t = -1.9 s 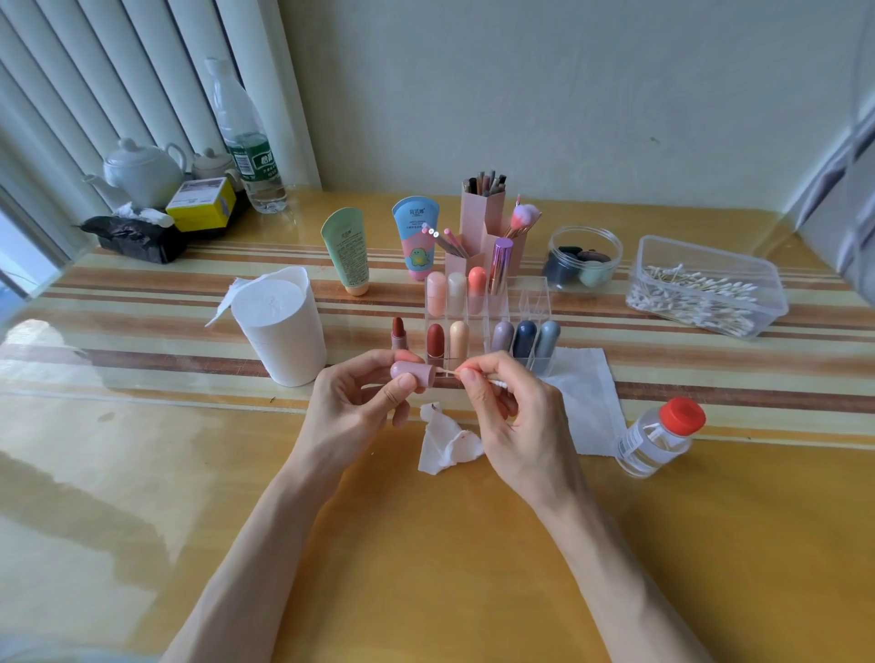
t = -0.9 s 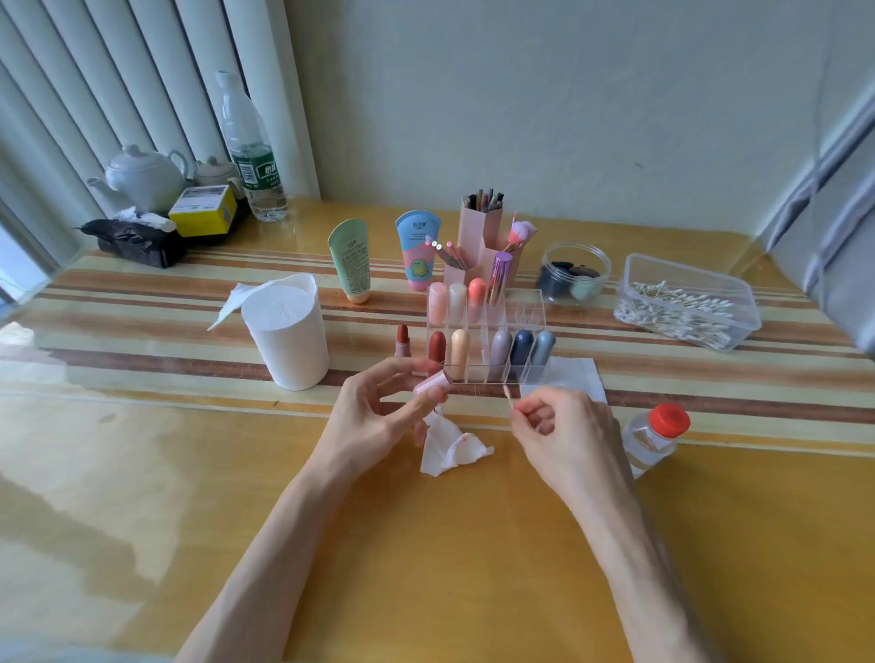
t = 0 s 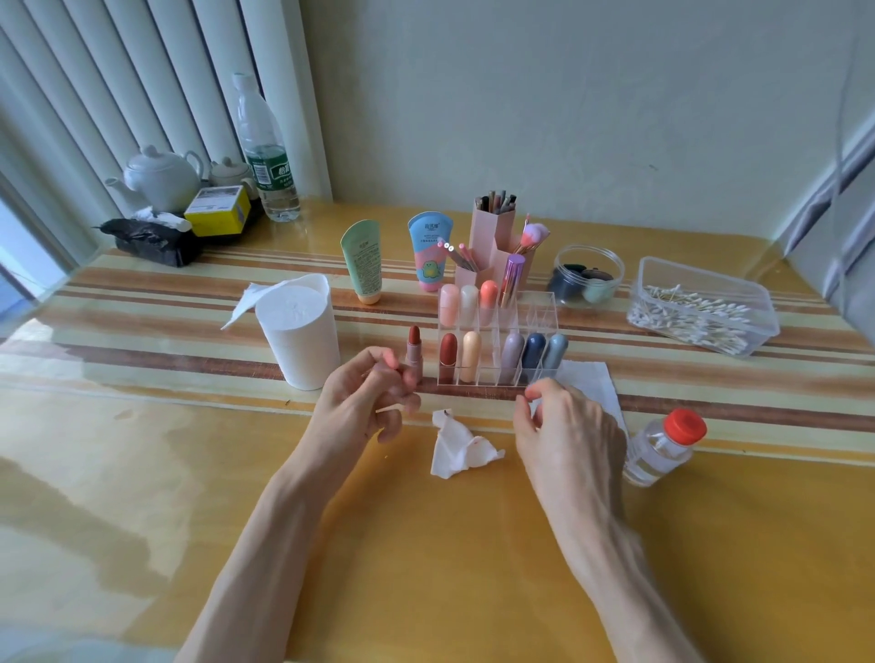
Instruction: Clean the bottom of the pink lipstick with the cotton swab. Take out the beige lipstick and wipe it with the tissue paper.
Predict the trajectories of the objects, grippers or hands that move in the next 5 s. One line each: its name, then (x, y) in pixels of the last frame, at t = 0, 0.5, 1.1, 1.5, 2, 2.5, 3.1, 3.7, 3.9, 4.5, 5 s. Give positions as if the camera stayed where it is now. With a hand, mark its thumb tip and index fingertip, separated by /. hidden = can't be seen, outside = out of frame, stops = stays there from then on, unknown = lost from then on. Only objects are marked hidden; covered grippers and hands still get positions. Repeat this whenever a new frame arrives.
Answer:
pink lipstick cap: (387, 398) (380, 364) (378, 364) (390, 369) (378, 375) (391, 367) (427, 359) (441, 368) (447, 368) (494, 332) (492, 342)
pink lipstick body: (414, 357) (412, 352) (426, 354) (439, 361) (436, 364) (451, 357) (474, 366) (478, 378) (483, 379) (495, 357) (490, 361)
left hand: (397, 375)/(398, 374) (425, 347)/(417, 336) (427, 346)/(424, 358) (434, 349)/(445, 346) (423, 353)/(436, 353) (425, 341)/(439, 334) (432, 360)/(425, 353) (445, 378)/(427, 368) (452, 379)/(438, 364) (492, 342)/(493, 321) (480, 361)/(482, 316)
right hand: (521, 395)/(530, 399) (462, 384)/(467, 387) (440, 369)/(425, 353) (444, 372)/(440, 351) (443, 374)/(431, 362) (456, 373)/(457, 352) (473, 374)/(469, 350) (465, 389)/(470, 367) (466, 390)/(473, 370) (489, 393)/(490, 389) (493, 388)/(498, 390)

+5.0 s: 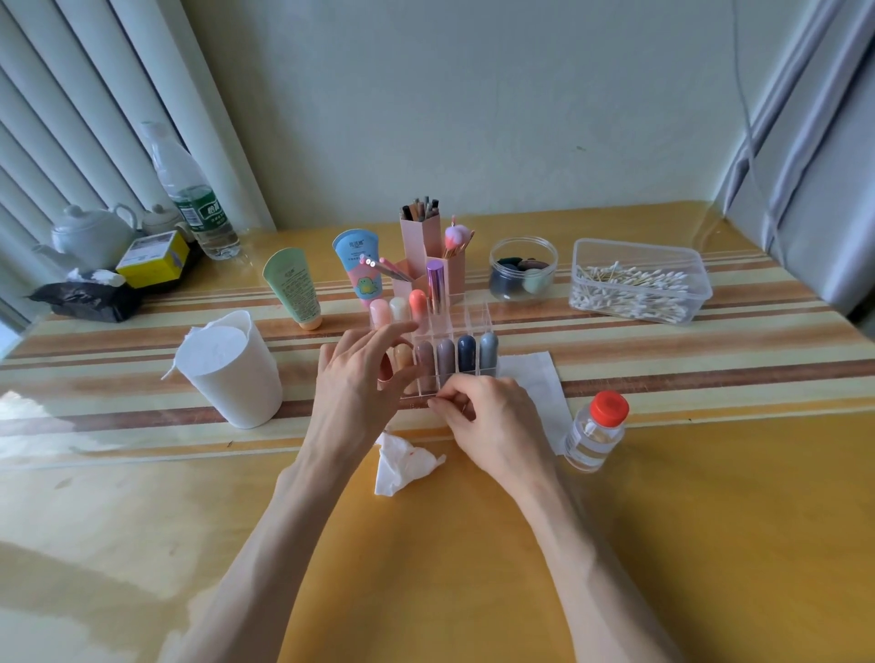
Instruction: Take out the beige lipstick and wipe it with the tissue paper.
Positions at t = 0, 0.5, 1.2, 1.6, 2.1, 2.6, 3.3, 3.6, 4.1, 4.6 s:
beige lipstick cap: (403, 355) (398, 355) (322, 398) (313, 408) stops
beige lipstick body: hidden (415, 380) (403, 388) (392, 387) (388, 394) (373, 388) (347, 379) (336, 375) (389, 392) (397, 390)
crumpled white tissue: (402, 463) (402, 463) (402, 463) (402, 463) (402, 463) (402, 463) (407, 463) (419, 408) (425, 375) (400, 385)
left hand: (417, 372)/(411, 327) (415, 364)/(398, 343) (334, 404)/(328, 378) (369, 404)/(360, 373) (366, 393)/(376, 390) (363, 390)/(375, 392) (349, 386)/(356, 389) (336, 380)/(356, 387) (378, 401)/(395, 408) (385, 403)/(405, 411)
right hand: (431, 397)/(437, 398) (407, 396)/(421, 373) (403, 410)/(410, 388) (393, 407)/(396, 382) (409, 383)/(385, 388) (389, 401)/(389, 398) (403, 489)/(403, 459) (417, 399)/(418, 406) (416, 381)/(411, 379) (403, 398)/(398, 366)

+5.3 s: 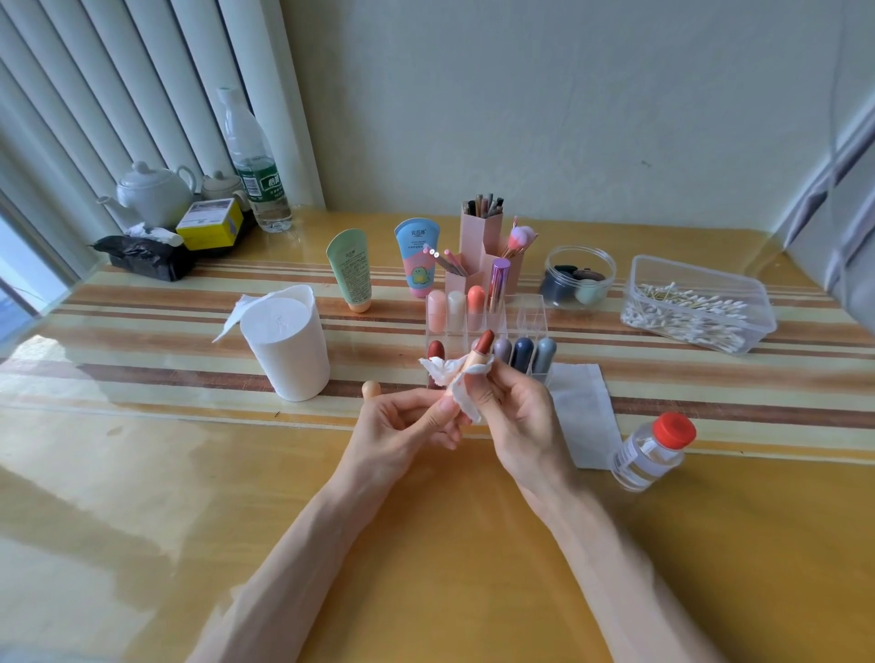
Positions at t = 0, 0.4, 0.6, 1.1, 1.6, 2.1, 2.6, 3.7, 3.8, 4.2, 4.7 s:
left hand: (451, 402)/(464, 410) (453, 404)/(463, 413) (450, 397)/(460, 412) (450, 396)/(471, 410) (447, 397)/(460, 402) (452, 403)/(457, 404) (448, 396)/(458, 406) (451, 400)/(462, 407) (455, 409)/(450, 409) (455, 410)/(450, 406) (454, 408)/(442, 405)

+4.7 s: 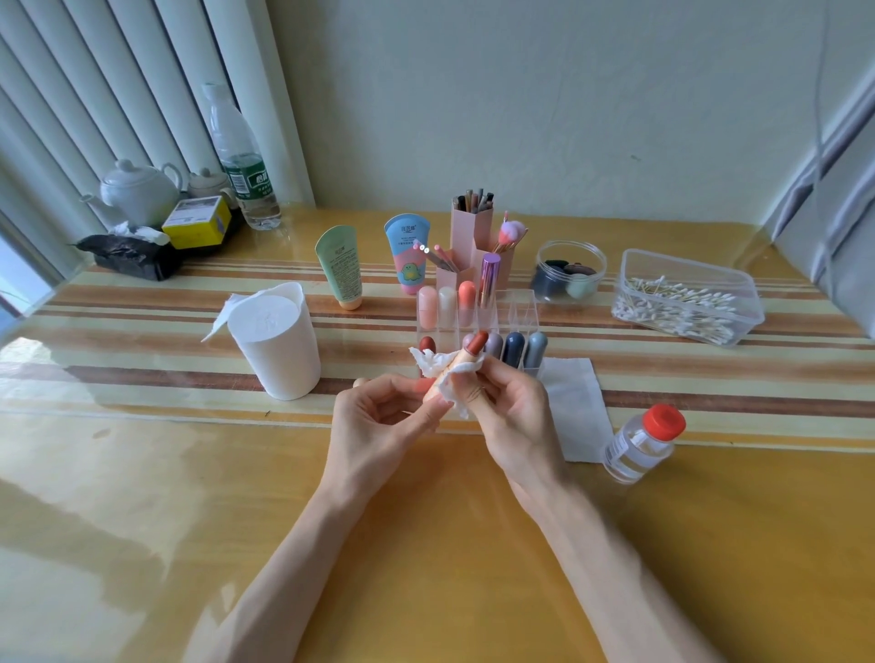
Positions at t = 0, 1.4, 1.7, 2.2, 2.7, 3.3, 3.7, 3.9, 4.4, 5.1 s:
beige lipstick cap: (361, 383) (361, 383) (361, 383) (361, 383) (362, 387) (392, 372) (403, 376) (405, 379) (409, 389) (422, 384)
beige lipstick body: (455, 369) (397, 362) (396, 362) (397, 363) (392, 356) stops
crumpled white tissue: (447, 372) (476, 374) (462, 383) (456, 388) (451, 388) (440, 386) (437, 389) (437, 403) (440, 411) (460, 393)
left hand: (447, 404)/(435, 401) (404, 379)/(386, 361) (398, 380)/(389, 367) (405, 384)/(388, 359) (368, 390)/(359, 377) (380, 368)/(386, 372) (390, 369)/(396, 375) (389, 371)/(402, 379) (399, 380)/(412, 395) (411, 376)/(421, 377)
right hand: (459, 364)/(445, 355) (483, 361)/(474, 360) (472, 366)/(460, 372) (464, 371)/(452, 376) (455, 384)/(451, 372) (442, 393)/(432, 372) (444, 400)/(436, 371) (428, 406)/(426, 373) (443, 406)/(424, 379) (440, 395)/(430, 382)

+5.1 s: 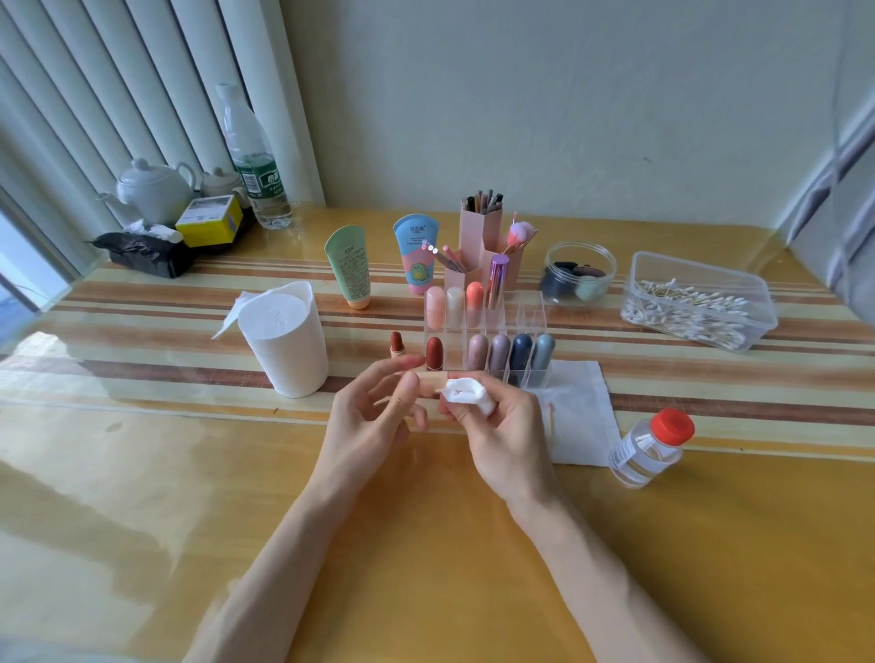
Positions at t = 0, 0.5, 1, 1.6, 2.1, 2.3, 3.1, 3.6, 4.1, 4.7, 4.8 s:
crumpled white tissue: (466, 394) (469, 395) (466, 399) (468, 392) (464, 391) (470, 387) (481, 373) (457, 398) (455, 401) (469, 396) (472, 396)
left hand: (417, 376)/(427, 377) (427, 385)/(435, 380) (426, 384)/(436, 391) (431, 392)/(429, 392) (417, 375)/(423, 397) (424, 386)/(431, 388) (409, 373)/(424, 370) (416, 380)/(433, 379) (417, 382)/(435, 386) (431, 403)/(434, 384) (433, 404)/(437, 383)
right hand: (445, 395)/(436, 382) (447, 395)/(435, 382) (446, 398)/(435, 385) (445, 395)/(434, 391) (440, 394)/(432, 402) (448, 389)/(429, 386) (466, 380)/(462, 367) (451, 403)/(446, 377) (446, 408)/(442, 372) (442, 401)/(437, 408) (445, 402)/(435, 405)

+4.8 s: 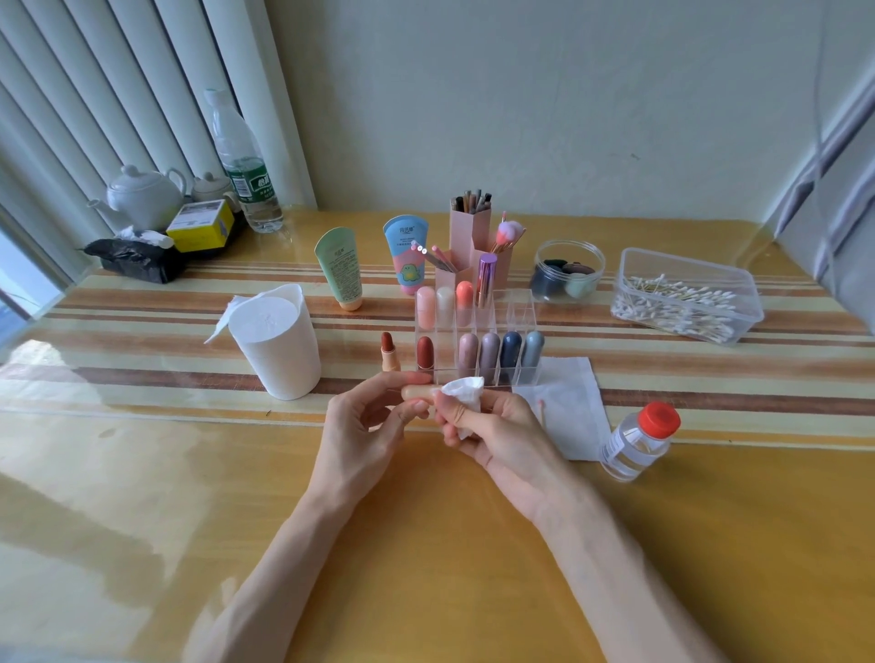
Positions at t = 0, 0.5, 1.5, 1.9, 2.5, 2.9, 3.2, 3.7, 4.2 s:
left hand: (424, 403)/(428, 382) (422, 393)/(432, 386) (418, 391)/(423, 368) (418, 390)/(423, 369) (413, 390)/(422, 373) (415, 397)/(419, 376) (416, 389)/(424, 368) (409, 383)/(427, 394) (422, 389)/(431, 371)
right hand: (436, 401)/(427, 404) (440, 388)/(433, 396) (449, 383)/(451, 367) (454, 385)/(445, 375) (444, 400)/(438, 380) (434, 401)/(435, 384) (439, 402)/(436, 378) (431, 403)/(429, 377) (441, 391)/(436, 387)

